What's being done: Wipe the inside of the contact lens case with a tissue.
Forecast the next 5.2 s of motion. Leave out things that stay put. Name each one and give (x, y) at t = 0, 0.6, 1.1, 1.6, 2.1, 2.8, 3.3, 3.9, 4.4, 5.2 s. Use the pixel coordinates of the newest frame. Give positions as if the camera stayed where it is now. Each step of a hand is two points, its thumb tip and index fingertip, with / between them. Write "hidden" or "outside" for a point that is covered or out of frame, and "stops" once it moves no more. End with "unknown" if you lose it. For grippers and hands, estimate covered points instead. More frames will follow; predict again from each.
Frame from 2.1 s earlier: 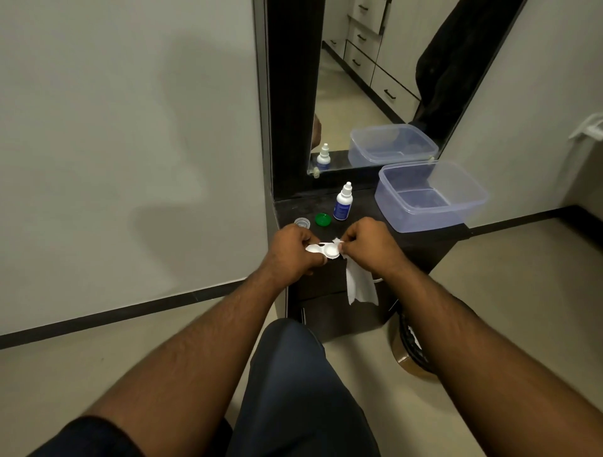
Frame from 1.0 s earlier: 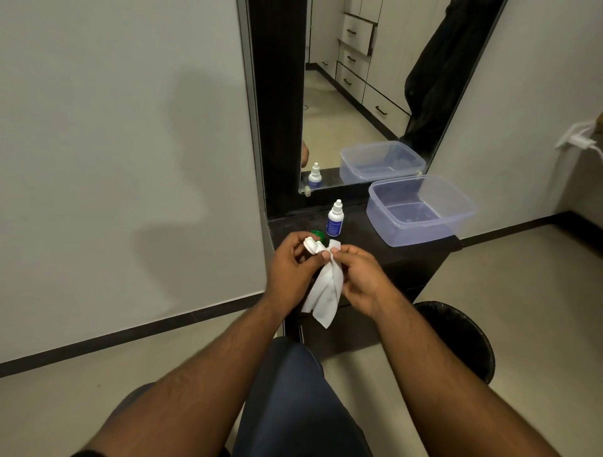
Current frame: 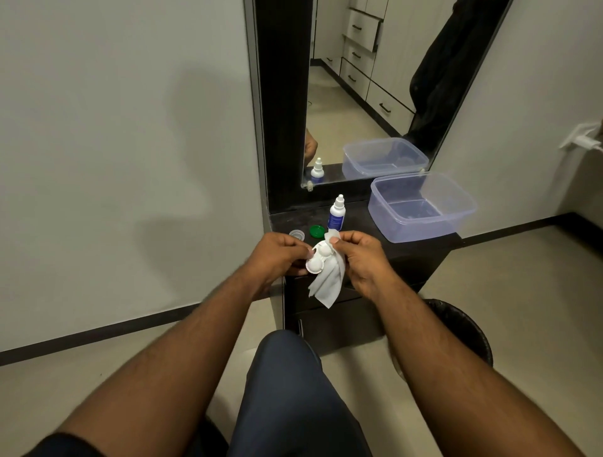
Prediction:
white tissue: (329, 275) (350, 272) (346, 278) (347, 278) (348, 280) (349, 284) (345, 284) (348, 280) (348, 280) (341, 279)
right hand: (329, 241)/(327, 239) (330, 240)/(326, 233) (325, 249)/(316, 243) (327, 250)/(319, 244) (326, 250)/(319, 244) (327, 252)/(321, 245) (336, 251)/(327, 249) (335, 254)/(328, 253) (336, 254)/(328, 253) (334, 261)/(329, 251)

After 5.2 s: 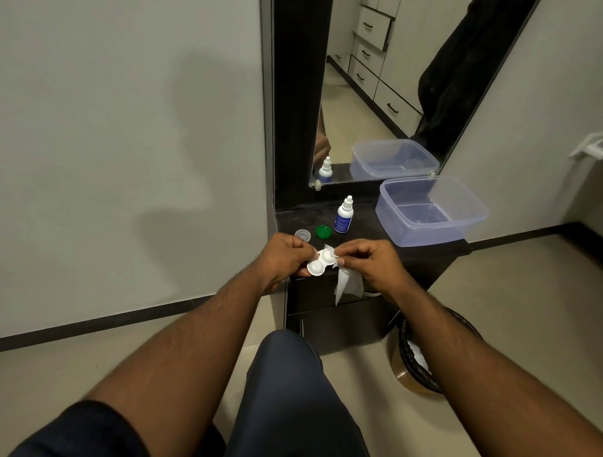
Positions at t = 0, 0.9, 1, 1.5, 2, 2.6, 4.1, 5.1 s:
white tissue: (347, 282) (345, 282) (341, 280) (330, 285) (333, 287) (336, 285) (333, 293) (317, 287)
right hand: (340, 262)/(335, 252) (338, 262)/(334, 254) (335, 264)/(331, 256) (324, 257)/(325, 253) (324, 249)/(321, 244) (324, 259)/(322, 253) (333, 261)/(335, 253) (320, 258)/(317, 253)

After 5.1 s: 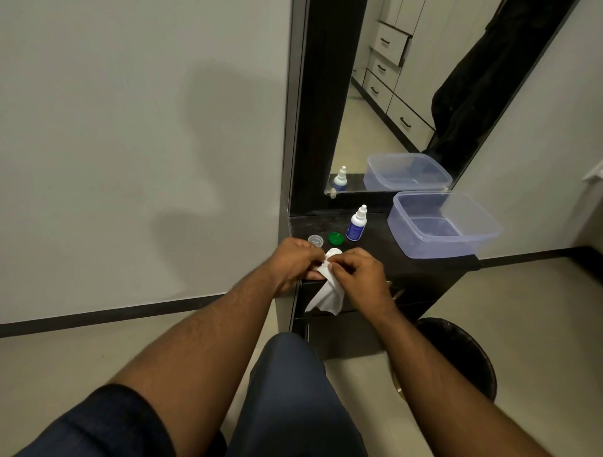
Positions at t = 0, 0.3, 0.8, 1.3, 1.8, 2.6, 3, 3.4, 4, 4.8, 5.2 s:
white tissue: (328, 292) (331, 296) (342, 290) (336, 292) (338, 291) (338, 293) (331, 288) (328, 294) (330, 292) (330, 299) (332, 299)
right hand: (333, 264)/(330, 259) (328, 267)/(325, 263) (338, 271)/(330, 261) (334, 271)/(323, 257) (338, 267)/(334, 265) (340, 267)/(335, 263) (333, 279)/(329, 271) (325, 273)/(324, 266) (338, 276)/(337, 273) (339, 272)/(340, 274) (340, 273)/(338, 269)

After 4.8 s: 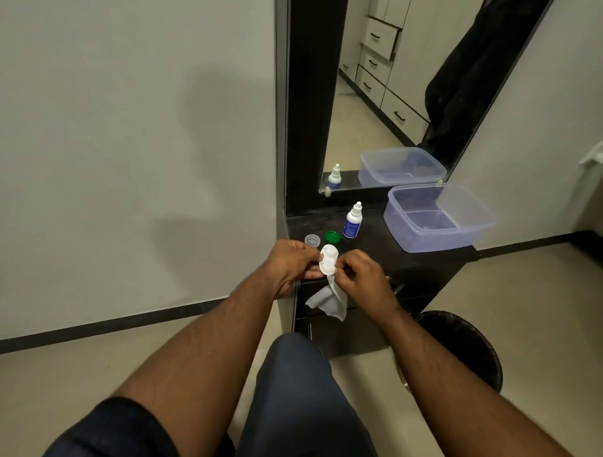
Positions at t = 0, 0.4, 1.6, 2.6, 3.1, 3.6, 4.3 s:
white contact lens case: (328, 260) (328, 260) (328, 260) (336, 250) (328, 253) stops
white tissue: (330, 298) (331, 298) (341, 301) (350, 290) (341, 294) (395, 293) (476, 348)
left hand: (322, 260)/(323, 258) (322, 261)/(322, 258) (322, 259)/(322, 259) (329, 250)/(335, 247) (334, 267)/(337, 231) (384, 263)/(379, 257) (415, 272)/(409, 266)
right hand: (337, 270)/(338, 272) (338, 271)/(335, 267) (336, 274)/(333, 263) (340, 269)/(337, 263) (336, 276)/(331, 270) (409, 284)/(407, 280) (464, 289)/(461, 282)

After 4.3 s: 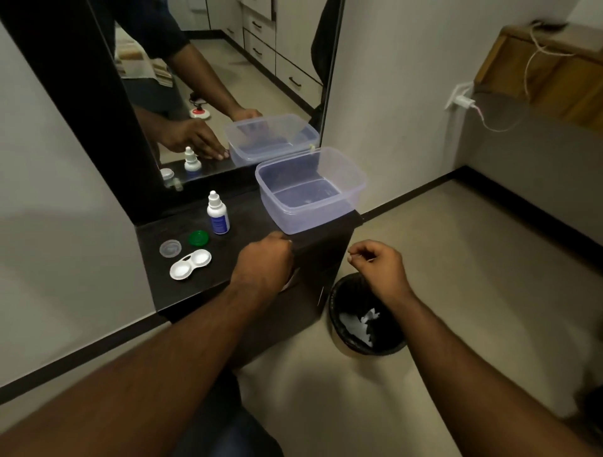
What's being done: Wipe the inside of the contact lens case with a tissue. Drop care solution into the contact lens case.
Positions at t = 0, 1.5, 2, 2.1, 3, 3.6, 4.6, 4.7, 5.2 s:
white solution bottle with blue label: (219, 218) (219, 214) (218, 213) (220, 213) (221, 214) (223, 215) (194, 233) stops
small white bottle cap: (214, 198) (212, 196) (209, 197) (212, 196) (170, 219) (161, 225) stops
left hand: (296, 256)/(291, 251) (219, 195)/(215, 181) (204, 196)/(197, 170) (214, 202)/(213, 176) (173, 221)/(165, 201) (194, 277)/(181, 259) (188, 278)/(177, 254) stops
right hand: (352, 259)/(348, 252) (211, 221)/(210, 208) (206, 221)/(208, 204) (210, 222)/(210, 206) (204, 216)/(214, 204) (201, 223)/(215, 210) (176, 242)/(184, 238) stops

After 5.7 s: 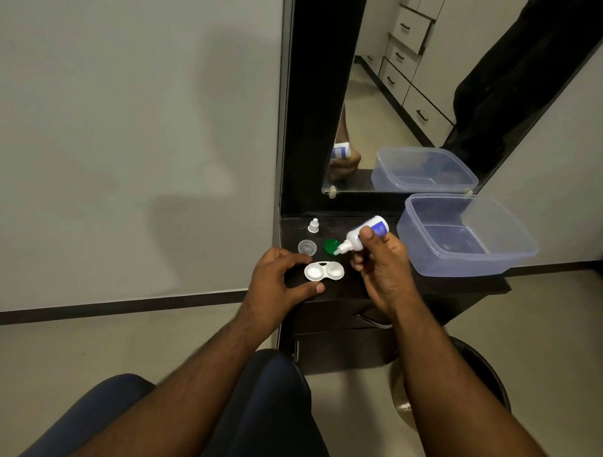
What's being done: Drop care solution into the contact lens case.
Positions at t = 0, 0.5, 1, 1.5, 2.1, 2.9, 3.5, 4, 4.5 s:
white solution bottle with blue label: (367, 234) (348, 242) (348, 243) (351, 240) (346, 242) (383, 228) (365, 241) stops
right hand: (357, 225)/(357, 233) (332, 242)/(337, 241) (328, 242)/(336, 244) (335, 241)/(340, 239) (331, 244)/(336, 242) (377, 219)/(372, 225) (352, 236)/(356, 240) stops

